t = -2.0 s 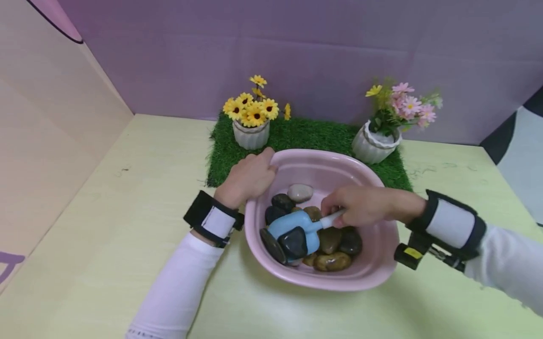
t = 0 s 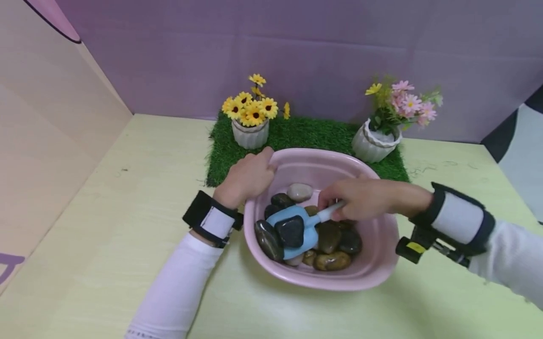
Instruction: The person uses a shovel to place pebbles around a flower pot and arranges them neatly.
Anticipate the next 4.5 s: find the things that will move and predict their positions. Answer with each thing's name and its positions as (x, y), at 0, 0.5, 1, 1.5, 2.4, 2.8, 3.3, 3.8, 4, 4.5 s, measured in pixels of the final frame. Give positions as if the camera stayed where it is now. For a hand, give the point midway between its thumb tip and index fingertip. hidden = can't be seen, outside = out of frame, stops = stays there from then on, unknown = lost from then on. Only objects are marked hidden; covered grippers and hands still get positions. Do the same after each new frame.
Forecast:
light blue plastic shovel: (310, 223) (314, 226) (313, 225) (312, 222) (311, 226) (315, 224) (324, 211) (334, 198) (338, 195) (363, 172)
black angular pebble: (290, 232) (295, 235) (294, 234) (295, 230) (291, 228) (296, 222) (303, 209) (315, 195) (320, 190) (344, 167)
dark gray oblong pebble: (269, 240) (273, 243) (270, 242) (272, 241) (269, 239) (269, 231) (275, 217) (287, 203) (292, 197) (318, 168)
right hand: (328, 218) (334, 220) (333, 222) (331, 219) (331, 227) (333, 224) (342, 211) (353, 199) (356, 196) (378, 175)

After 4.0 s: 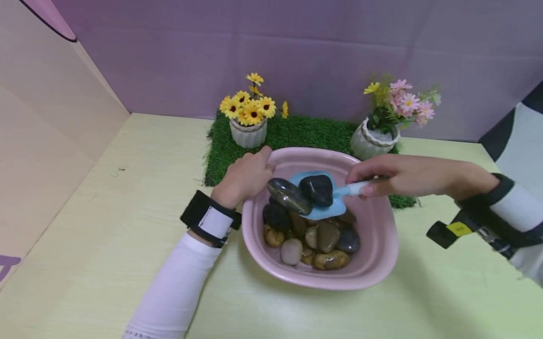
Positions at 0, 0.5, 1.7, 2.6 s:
light blue plastic shovel: (336, 194) (361, 171) (397, 149) (405, 163)
black angular pebble: (317, 189) (342, 167) (379, 138) (389, 153)
dark gray oblong pebble: (289, 196) (316, 168) (355, 134) (365, 147)
right hand: (354, 196) (376, 174) (410, 155) (419, 170)

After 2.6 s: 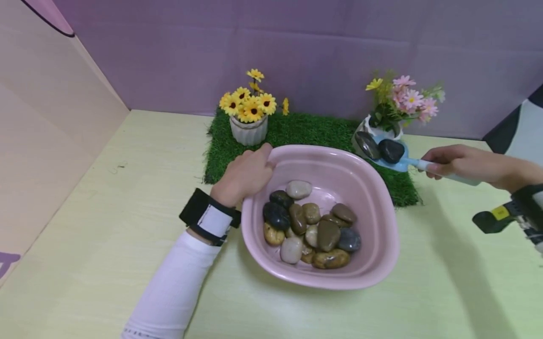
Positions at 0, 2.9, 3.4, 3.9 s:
light blue plastic shovel: (407, 161) hidden (415, 118) (354, 148)
black angular pebble: (391, 151) (389, 169) stops

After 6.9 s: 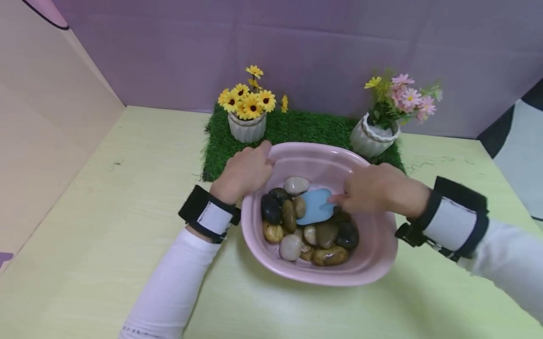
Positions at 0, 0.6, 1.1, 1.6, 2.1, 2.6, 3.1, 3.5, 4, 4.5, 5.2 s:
light blue plastic shovel: (322, 204) (317, 204) (315, 208) (312, 211) (302, 224) (302, 225) (301, 224) (303, 219) (311, 204) (329, 174) (355, 147)
tan rounded pebble: (300, 207) (297, 209) (299, 213) (297, 218) (286, 232) (286, 233) (283, 230) (289, 224) (296, 209) (313, 175) (338, 146)
brown oblong pebble: (288, 216) (286, 218) (283, 219) (281, 220) (267, 232) (267, 231) (262, 227) (269, 221) (275, 203) (292, 168) (320, 137)
right hand: (346, 199) (340, 198) (335, 204) (331, 209) (318, 222) (320, 224) (320, 226) (321, 221) (335, 206) (356, 179) (384, 159)

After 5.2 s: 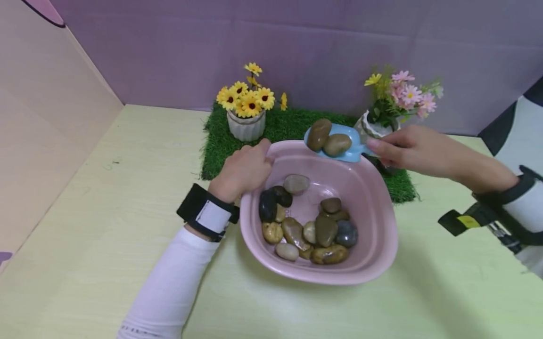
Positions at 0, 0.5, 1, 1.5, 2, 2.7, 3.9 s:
light blue plastic shovel: (355, 145) (375, 136) (387, 132) (392, 140) (390, 153) (378, 162) (375, 161)
tan rounded pebble: (338, 144) (357, 132) (371, 127) (375, 136) (373, 149) hidden hidden
brown oblong pebble: (319, 135) (341, 121) (357, 117) (364, 126) (362, 140) (356, 148) hidden
right hand: (384, 157) (403, 146) (415, 142) (418, 151) (413, 164) (394, 175) (392, 169)

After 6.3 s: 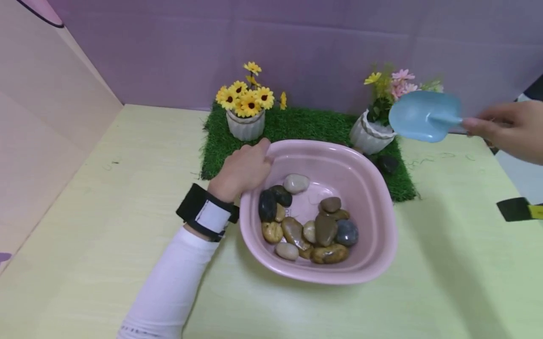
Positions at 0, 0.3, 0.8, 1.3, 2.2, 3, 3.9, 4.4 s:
light blue plastic shovel: (438, 119) (407, 118) (346, 147) (340, 159) (337, 176) (342, 187) (347, 198) (348, 201)
dark reddish-brown pebble: (330, 204) (330, 204) (330, 204) (330, 204) (330, 204) (316, 208) (308, 207) (309, 207)
right hand: (471, 123) (439, 115) (367, 138) (349, 141) (342, 158) (347, 170) (350, 184) (351, 188)

